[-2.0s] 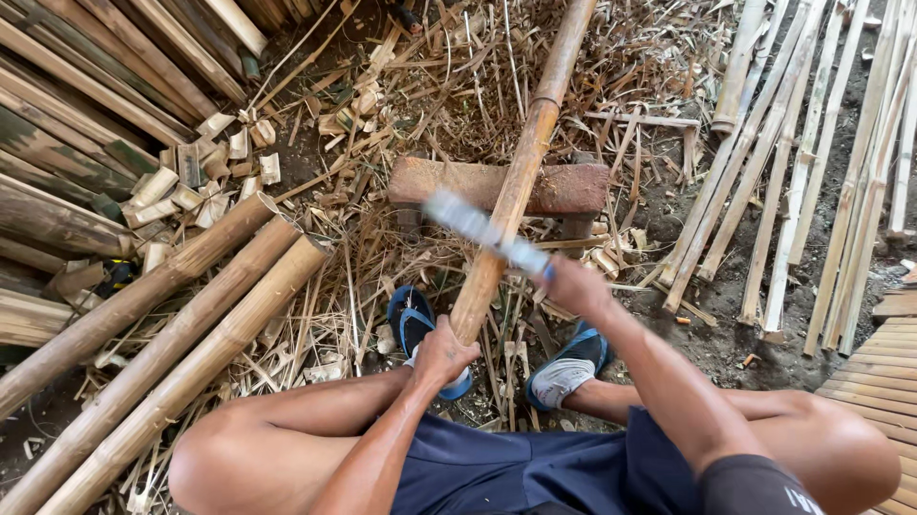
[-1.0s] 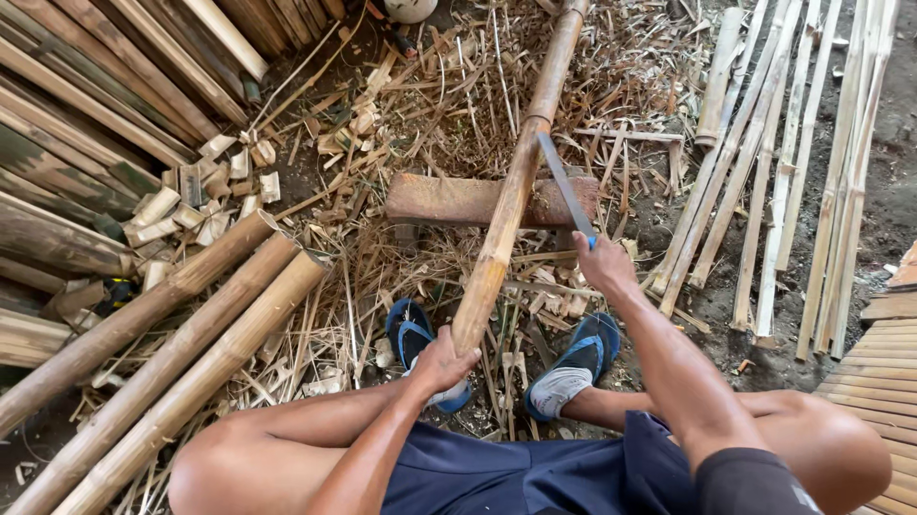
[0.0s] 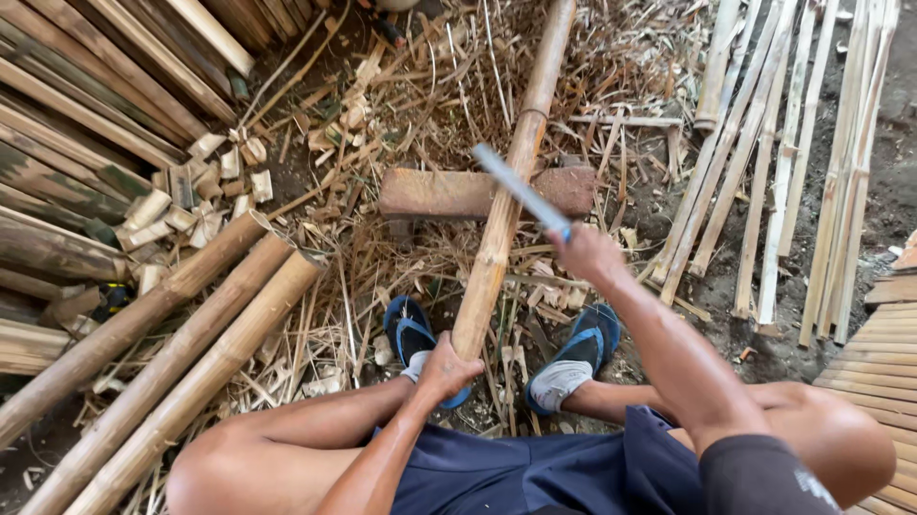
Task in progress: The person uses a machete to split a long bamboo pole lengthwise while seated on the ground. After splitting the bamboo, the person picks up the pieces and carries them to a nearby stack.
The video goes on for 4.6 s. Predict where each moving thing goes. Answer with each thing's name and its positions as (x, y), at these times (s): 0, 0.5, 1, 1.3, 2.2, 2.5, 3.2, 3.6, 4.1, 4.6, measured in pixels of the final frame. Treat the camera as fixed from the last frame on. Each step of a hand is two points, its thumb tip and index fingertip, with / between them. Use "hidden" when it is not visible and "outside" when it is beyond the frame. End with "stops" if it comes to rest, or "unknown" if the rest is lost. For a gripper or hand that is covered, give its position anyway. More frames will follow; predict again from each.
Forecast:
machete with blue handle: (527, 197) (472, 226) (451, 206) (455, 201) (391, 290) (408, 248) (533, 126) (466, 196) (495, 156) (498, 159)
long bamboo pole: (519, 164) (490, 155) (444, 163) (439, 181) (446, 211) (443, 213) (440, 227) (441, 221) stops
left hand: (480, 365)/(458, 342) (444, 310)/(415, 258) (404, 245)/(377, 212) (421, 268)/(394, 230) (420, 345)/(398, 353) (418, 336)/(402, 324) (373, 399)/(366, 371) (393, 359)/(371, 322) (399, 362)/(368, 324) (400, 355)/(371, 318)
right hand: (549, 233)/(571, 247) (506, 272)/(523, 259) (489, 261)/(503, 243) (498, 254)/(512, 235) (447, 295)/(465, 273) (459, 268)/(480, 250) (546, 163)/(571, 178) (494, 234)/(517, 232) (515, 204)/(534, 221) (518, 195)/(542, 220)

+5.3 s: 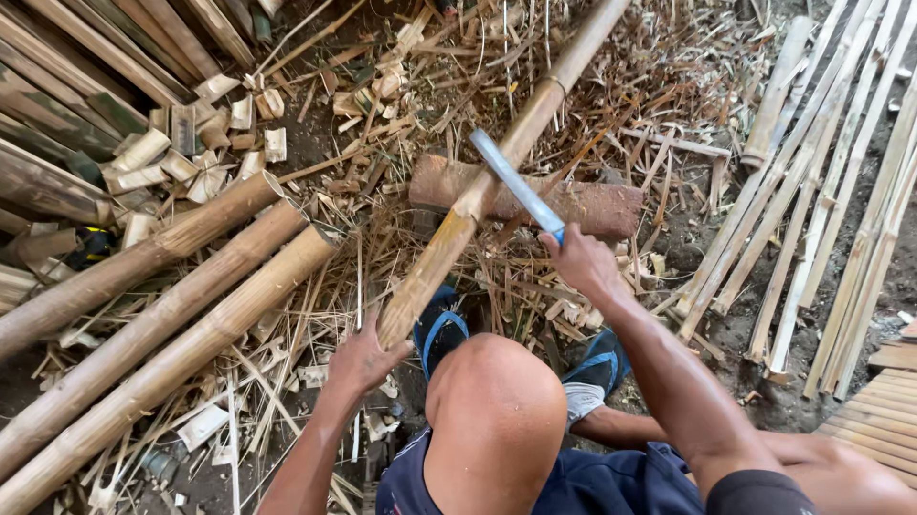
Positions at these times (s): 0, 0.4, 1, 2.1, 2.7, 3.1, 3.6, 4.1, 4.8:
machete with blue handle: (523, 190) (459, 230) (511, 169) (473, 212) (495, 200) (489, 180) (492, 184) (500, 177) (431, 271)
long bamboo pole: (464, 219) (448, 240) (462, 232) (458, 233) (462, 230) (464, 225) (460, 232) (458, 245) (456, 239)
left hand: (408, 356)/(375, 311) (406, 365)/(378, 326) (421, 354)/(392, 326) (410, 345)/(380, 314) (424, 351)/(392, 322) (426, 353)/(392, 317) (421, 354)/(396, 326) (422, 357)/(409, 341) (407, 349)/(407, 356)
right hand: (547, 235)/(569, 245) (500, 267)/(522, 268) (529, 217)/(550, 232) (500, 245)/(529, 247) (525, 234)/(552, 245) (513, 214)/(539, 227) (515, 225)/(540, 242) (523, 216)/(546, 229) (483, 299)/(508, 289)

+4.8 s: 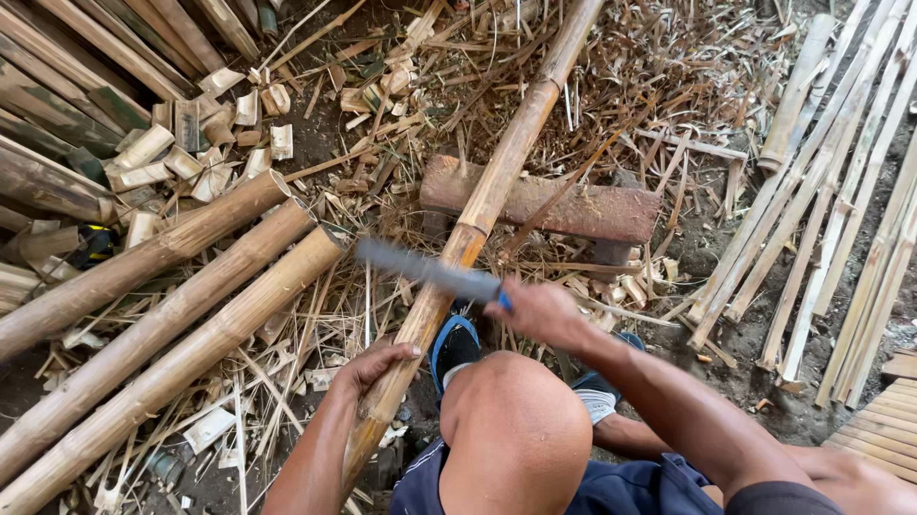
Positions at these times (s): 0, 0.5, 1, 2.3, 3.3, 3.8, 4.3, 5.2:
machete with blue handle: (441, 275) (499, 175) (525, 167) (521, 188) (477, 232) (417, 309) (454, 247) (485, 215)
long bamboo pole: (466, 240) (464, 226) (465, 233) (471, 226) (490, 234) (475, 240) (470, 248) (469, 247)
left hand: (415, 352)/(414, 358) (429, 348)/(395, 309) (424, 361)/(398, 336) (470, 269)/(439, 229) (455, 327)/(432, 301) (429, 356)/(403, 359) (420, 363)/(405, 335) (432, 355)/(400, 314)
right hand: (494, 304)/(520, 294) (521, 223)/(545, 233) (541, 207)/(563, 222) (536, 245)/(560, 243) (513, 278)/(536, 267) (488, 311)/(505, 293) (502, 280)/(526, 271) (509, 264)/(533, 264)

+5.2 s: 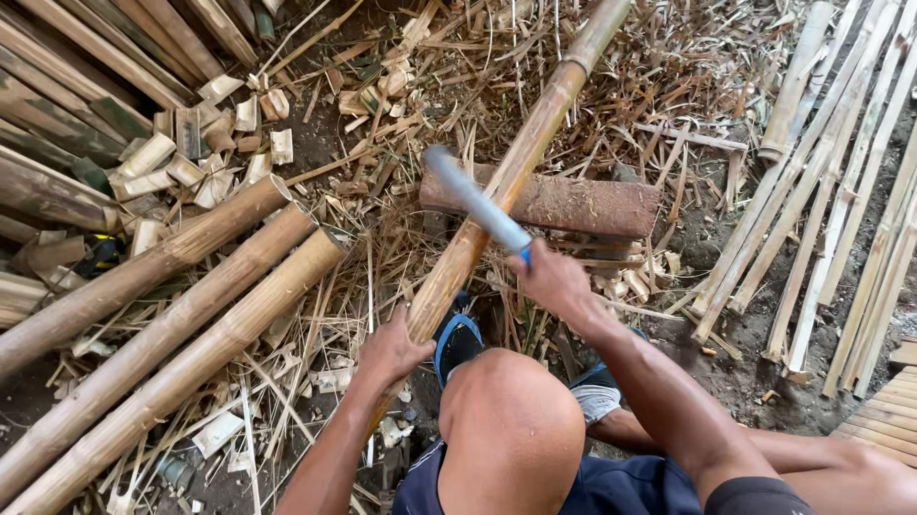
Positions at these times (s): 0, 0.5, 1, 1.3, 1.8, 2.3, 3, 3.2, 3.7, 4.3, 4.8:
machete with blue handle: (484, 210) (491, 210) (473, 226) (543, 165) (539, 165) (429, 269) (513, 183) (493, 203) (490, 211) (529, 177) (535, 155)
long bamboo pole: (468, 243) (471, 245) (469, 249) (471, 250) (467, 252) (460, 249) (464, 253) (461, 250) (457, 259) (450, 253) (456, 261)
left hand: (434, 352)/(402, 312) (431, 354)/(403, 324) (435, 349)/(417, 332) (428, 358)/(411, 339) (419, 349)/(401, 333) (424, 356)/(399, 321) (427, 362)/(410, 338) (429, 352)/(413, 333) (423, 351)/(416, 346) (427, 355)/(403, 316) (426, 376)/(397, 328)
right hand: (509, 259)/(534, 258) (528, 248)/(552, 251) (514, 263)/(537, 259) (562, 212)/(573, 229) (555, 206)/(573, 226) (479, 301)/(504, 291) (541, 227)/(562, 237) (527, 244)/(553, 252) (527, 250)/(551, 254) (548, 226)/(572, 235) (548, 195)/(573, 214)

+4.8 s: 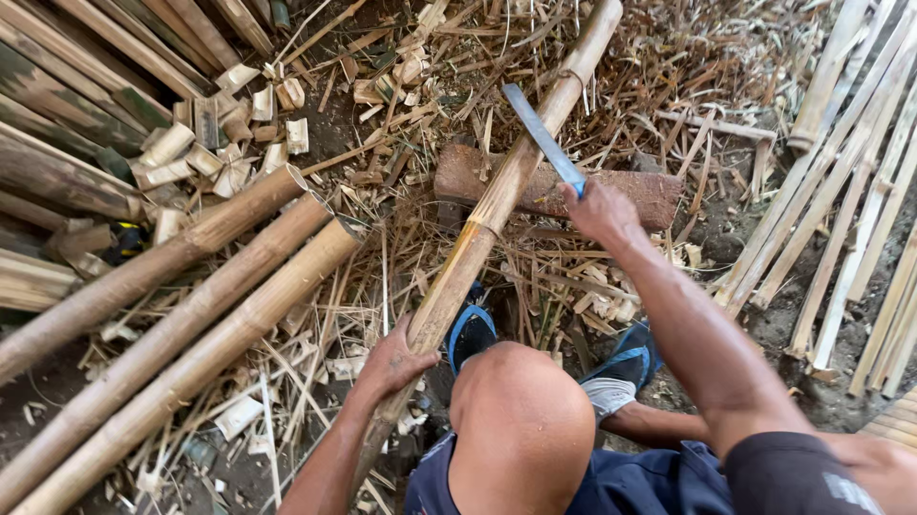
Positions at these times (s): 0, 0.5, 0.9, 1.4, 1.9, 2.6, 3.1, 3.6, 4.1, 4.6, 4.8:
machete with blue handle: (549, 146) (536, 150) (483, 216) (570, 147) (501, 182) (490, 211) (503, 195) (500, 202) (571, 154) (568, 177) (536, 205)
long bamboo pole: (467, 253) (469, 249) (470, 259) (467, 258) (465, 255) (465, 260) (465, 254) (465, 255) (459, 259) (463, 254) (438, 275)
left hand: (437, 367)/(408, 319) (443, 345)/(435, 316) (442, 335)/(432, 320) (429, 360)/(412, 333) (438, 362)/(416, 322) (445, 335)/(434, 323) (432, 332)/(426, 330) (427, 330)/(435, 343) (411, 339)/(403, 337) (459, 301)/(440, 242) (420, 344)/(391, 292)
right hand: (562, 187)/(587, 206) (554, 201)/(574, 217) (519, 247)/(546, 242) (579, 192)/(594, 216) (531, 225)/(552, 225) (525, 254)/(547, 256) (536, 237)/(559, 243) (537, 244)/(562, 242) (593, 202)/(613, 211) (588, 232)/(614, 238) (569, 259)/(594, 254)

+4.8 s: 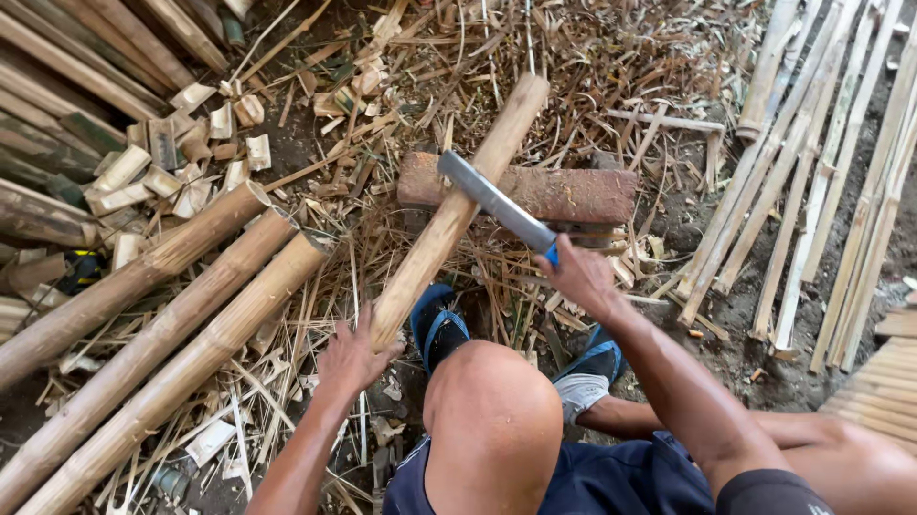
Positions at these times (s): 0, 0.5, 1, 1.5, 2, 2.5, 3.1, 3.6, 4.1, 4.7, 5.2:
machete with blue handle: (503, 209) (480, 213) (424, 257) (464, 214) (443, 276) (620, 126) (468, 200) (582, 110) (530, 137) (528, 124) (485, 168)
long bamboo pole: (411, 283) (429, 288) (420, 308) (414, 315) (421, 306) (421, 315) (402, 312) (412, 302) (403, 308) (403, 303) (409, 294)
left hand: (396, 354)/(365, 304) (421, 344)/(393, 297) (415, 363)/(384, 318) (411, 358)/(387, 317) (418, 348)/(394, 315) (414, 357)/(389, 314) (408, 345)/(380, 310) (415, 338)/(382, 305) (410, 330)/(380, 309) (411, 331)/(379, 306) (422, 324)/(396, 297)
right hand: (538, 261)/(563, 254) (515, 272)/(536, 263) (483, 288)/(501, 279) (506, 261)/(525, 258) (499, 303)/(522, 278) (605, 176)/(629, 188) (510, 238)/(532, 236) (579, 165)/(593, 185) (550, 188)/(565, 204) (544, 172)/(568, 186) (518, 212)/(543, 204)

